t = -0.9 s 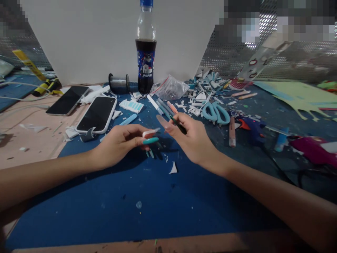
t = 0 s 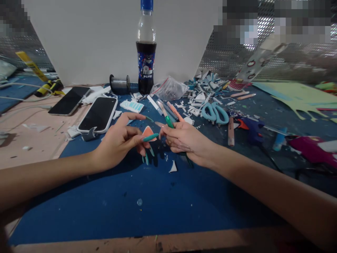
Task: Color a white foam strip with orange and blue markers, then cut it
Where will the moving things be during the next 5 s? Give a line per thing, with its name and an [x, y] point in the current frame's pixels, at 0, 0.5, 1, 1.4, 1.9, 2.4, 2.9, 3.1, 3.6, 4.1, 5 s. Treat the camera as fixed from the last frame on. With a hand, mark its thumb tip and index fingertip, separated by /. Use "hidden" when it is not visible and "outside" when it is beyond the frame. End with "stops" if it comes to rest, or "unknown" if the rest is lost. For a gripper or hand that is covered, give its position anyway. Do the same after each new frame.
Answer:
orange and white triangular foam piece: [148, 134] [151, 137] [148, 134] [147, 136] [145, 135] [139, 129] [140, 127] [142, 125] [144, 129] stops
green craft knife: [170, 123] [171, 125] [173, 127] [171, 128] [170, 128] [171, 133] [170, 130] [167, 133] [162, 139] stops
right hand: [158, 124]/[160, 135] [156, 133]/[157, 136] [157, 132]/[155, 134] [155, 135]/[154, 135] [158, 135]/[157, 136] [166, 123]/[164, 131] [170, 119]/[163, 131] [167, 124]/[163, 143] [161, 132]/[161, 151] stops

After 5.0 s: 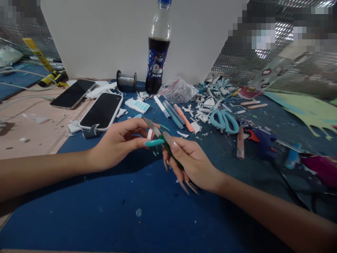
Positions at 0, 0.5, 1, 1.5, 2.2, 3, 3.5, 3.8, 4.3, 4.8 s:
orange and white triangular foam piece: [151, 134] [152, 137] [154, 138] [156, 144] [154, 148] [152, 134] [151, 136] [150, 143] [152, 142] [151, 126]
green craft knife: [168, 146] [166, 146] [169, 146] [191, 136] [187, 140] [197, 129] [194, 132] stops
left hand: [153, 140]/[157, 133] [153, 143]/[158, 133] [154, 144]/[161, 134] [156, 145]/[157, 126] [157, 144]/[159, 131] [155, 143]/[158, 127] [152, 147]/[156, 124] [151, 153]/[154, 133] [152, 152]/[157, 132] [146, 121]/[157, 117]
right hand: [169, 140]/[165, 160] [166, 141]/[163, 161] [171, 140]/[165, 161] [172, 144]/[164, 136] [168, 149]/[159, 144] [188, 115]/[185, 132] [189, 116]/[182, 129] stops

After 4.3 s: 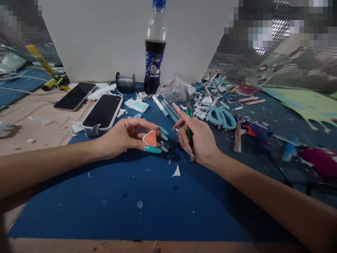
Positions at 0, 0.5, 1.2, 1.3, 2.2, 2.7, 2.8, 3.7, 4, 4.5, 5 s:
orange and white triangular foam piece: [151, 138] [150, 124] [151, 126] [151, 126] [149, 128] [149, 130] [149, 130] [152, 135] [152, 136] [150, 131] [150, 134]
green craft knife: [190, 129] [190, 128] [192, 124] [192, 123] [171, 145] [170, 145] [170, 146] [169, 148] [168, 148] [168, 142] [168, 145]
left hand: [151, 148]/[155, 129] [145, 119]/[155, 115] [149, 124]/[151, 116] [149, 126]/[149, 118] [152, 136]/[151, 126] [153, 136]/[154, 128] [153, 137]/[154, 130] [152, 140]/[157, 135] [153, 141]/[157, 136] [152, 134]/[157, 130] [152, 139]/[156, 134]
right hand: [184, 114]/[180, 127] [183, 115]/[179, 128] [186, 114]/[178, 126] [185, 118]/[176, 130] [167, 139]/[168, 154] [167, 140]/[168, 156] [166, 140]/[167, 156] [165, 141]/[164, 156] [164, 140]/[163, 155] [167, 138]/[165, 155] [165, 140]/[165, 157]

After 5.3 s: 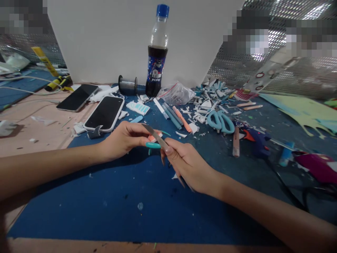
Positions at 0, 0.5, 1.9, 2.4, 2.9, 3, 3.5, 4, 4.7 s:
orange and white triangular foam piece: [152, 138] [151, 138] [153, 132] [151, 134] [153, 145] stops
green craft knife: [169, 150] [176, 139] [183, 141] [181, 141] [178, 125] [181, 140] [174, 137] stops
orange marker: [182, 119] [182, 119] [182, 119] [182, 119] [182, 119] [182, 119] [183, 118] [202, 144] [196, 167]
left hand: [154, 143]/[158, 140] [155, 144]/[157, 132] [146, 133]/[155, 116] [152, 139]/[157, 124] [151, 146]/[161, 137] [150, 147]/[160, 138] [152, 143]/[155, 125] [144, 143]/[149, 118] [138, 148]/[133, 151]
right hand: [164, 145]/[164, 161] [164, 142]/[160, 146] [169, 136]/[157, 137] [165, 140]/[156, 140] [176, 127]/[180, 128] [180, 124]/[183, 125] [186, 126]/[179, 112] [177, 148]/[181, 130] [181, 169]/[186, 193]

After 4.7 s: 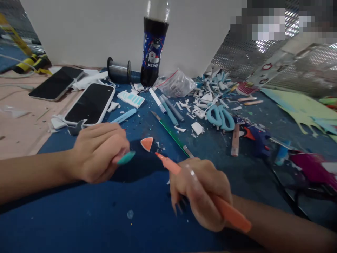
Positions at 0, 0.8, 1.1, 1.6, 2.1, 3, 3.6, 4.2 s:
orange and white triangular foam piece: [147, 144] [147, 144] [134, 152] stops
orange marker: [203, 192] [190, 165] [159, 146] [139, 129] [143, 130] [148, 132] [147, 132] [135, 131]
left hand: [127, 151]/[122, 154] [132, 161]/[122, 153] [116, 177]/[103, 174] [117, 175]/[106, 175] [122, 177]/[104, 172] [121, 179]/[107, 170] [122, 178]/[108, 171] [122, 178]/[105, 175]
right hand: [180, 183]/[184, 206] [178, 136]/[177, 153] [150, 131]/[166, 143] [135, 129]/[153, 137] [138, 127]/[155, 138] [142, 131]/[158, 141] [141, 132]/[160, 141] [133, 129]/[150, 136]

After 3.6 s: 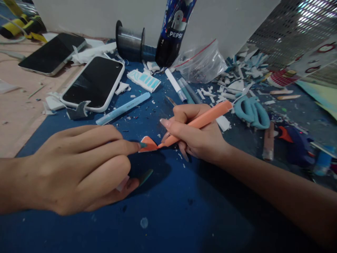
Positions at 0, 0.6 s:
orange marker: [196, 124] [185, 122]
right hand: [161, 122]/[187, 137] [153, 117]/[175, 130]

